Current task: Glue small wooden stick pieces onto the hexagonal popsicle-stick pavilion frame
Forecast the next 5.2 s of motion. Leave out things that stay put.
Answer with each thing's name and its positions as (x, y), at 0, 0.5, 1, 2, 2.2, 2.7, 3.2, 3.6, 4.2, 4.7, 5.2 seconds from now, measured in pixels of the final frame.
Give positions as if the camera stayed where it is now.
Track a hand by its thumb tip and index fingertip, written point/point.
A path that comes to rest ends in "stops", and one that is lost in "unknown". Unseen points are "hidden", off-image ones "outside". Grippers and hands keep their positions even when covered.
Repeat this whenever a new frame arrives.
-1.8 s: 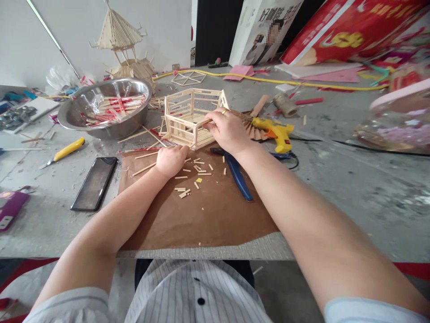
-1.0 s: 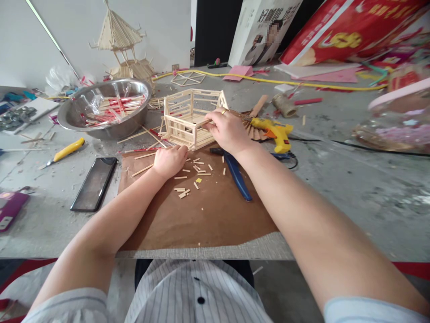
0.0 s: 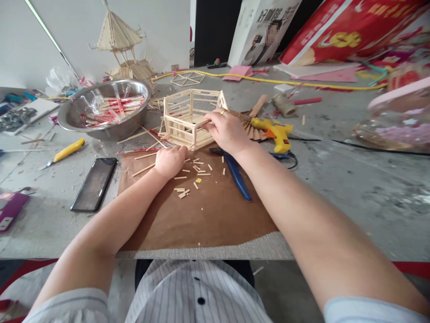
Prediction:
thin wooden stick: (146, 156) (146, 156) (146, 156) (146, 156) (146, 156) (146, 156) (146, 156) (149, 155) (147, 161) (142, 185) (154, 146)
left hand: (185, 152)/(181, 155) (187, 152)/(182, 155) (188, 152)/(183, 155) (187, 152)/(183, 155) (188, 152)/(183, 154) (188, 153)/(181, 155) (153, 137)/(152, 137) (147, 162)/(149, 161) (152, 175)/(150, 173) (156, 183)/(157, 182) (168, 145)/(167, 144)
right hand: (202, 124)/(201, 122) (203, 124)/(201, 122) (203, 124)/(201, 122) (202, 125)/(200, 122) (202, 125)/(200, 122) (203, 125)/(201, 122) (213, 121)/(205, 108) (217, 118)/(209, 110) (209, 124)/(203, 123) (206, 154)/(202, 154) (194, 164)/(193, 163)

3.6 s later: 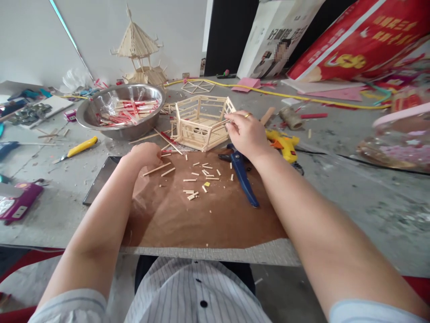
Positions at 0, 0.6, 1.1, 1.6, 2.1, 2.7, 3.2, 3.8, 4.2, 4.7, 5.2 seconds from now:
yellow hot glue gun: (284, 144) (284, 144) (284, 144) (284, 144) (284, 144) (284, 144) (284, 144) (284, 144) (284, 144) (280, 140) (286, 131)
thin wooden stick: (165, 155) (163, 161) (158, 183) (175, 147) (181, 147) (187, 147) (187, 147) (186, 147) (186, 147) (189, 146) (191, 145)
left hand: (157, 162)/(158, 161) (161, 174)/(159, 173) (165, 183)/(166, 182) (180, 148)/(179, 146) unknown
right hand: (228, 125)/(221, 117) (223, 129)/(215, 129) (216, 159)/(212, 158) (204, 167)/(202, 166) (205, 159)/(205, 159) (210, 160)/(210, 162) (207, 163)/(206, 164) (206, 165)/(205, 165) (209, 163)/(208, 164) (282, 136)/(290, 136) (280, 139)/(290, 136)

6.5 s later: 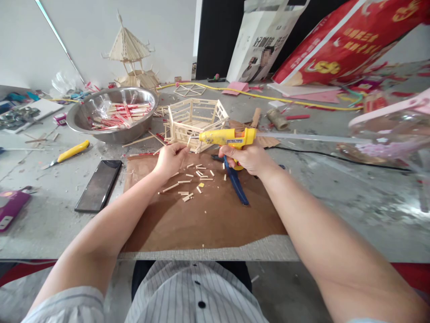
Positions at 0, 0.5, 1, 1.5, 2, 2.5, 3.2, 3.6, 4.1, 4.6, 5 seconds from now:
thin wooden stick: (186, 146) (186, 146) (187, 145) (188, 146) (187, 146) (188, 146) (189, 146) (190, 148) (188, 146) (187, 145) (172, 141)
left hand: (189, 147)/(188, 156) (189, 148)/(188, 157) (189, 147)/(188, 155) (188, 149)/(188, 153) (187, 149)/(186, 152) (188, 148)/(189, 154) (188, 148)/(191, 155) (190, 152)/(189, 160) (187, 150)/(186, 157) (188, 150)/(186, 156) (168, 131)/(169, 140)

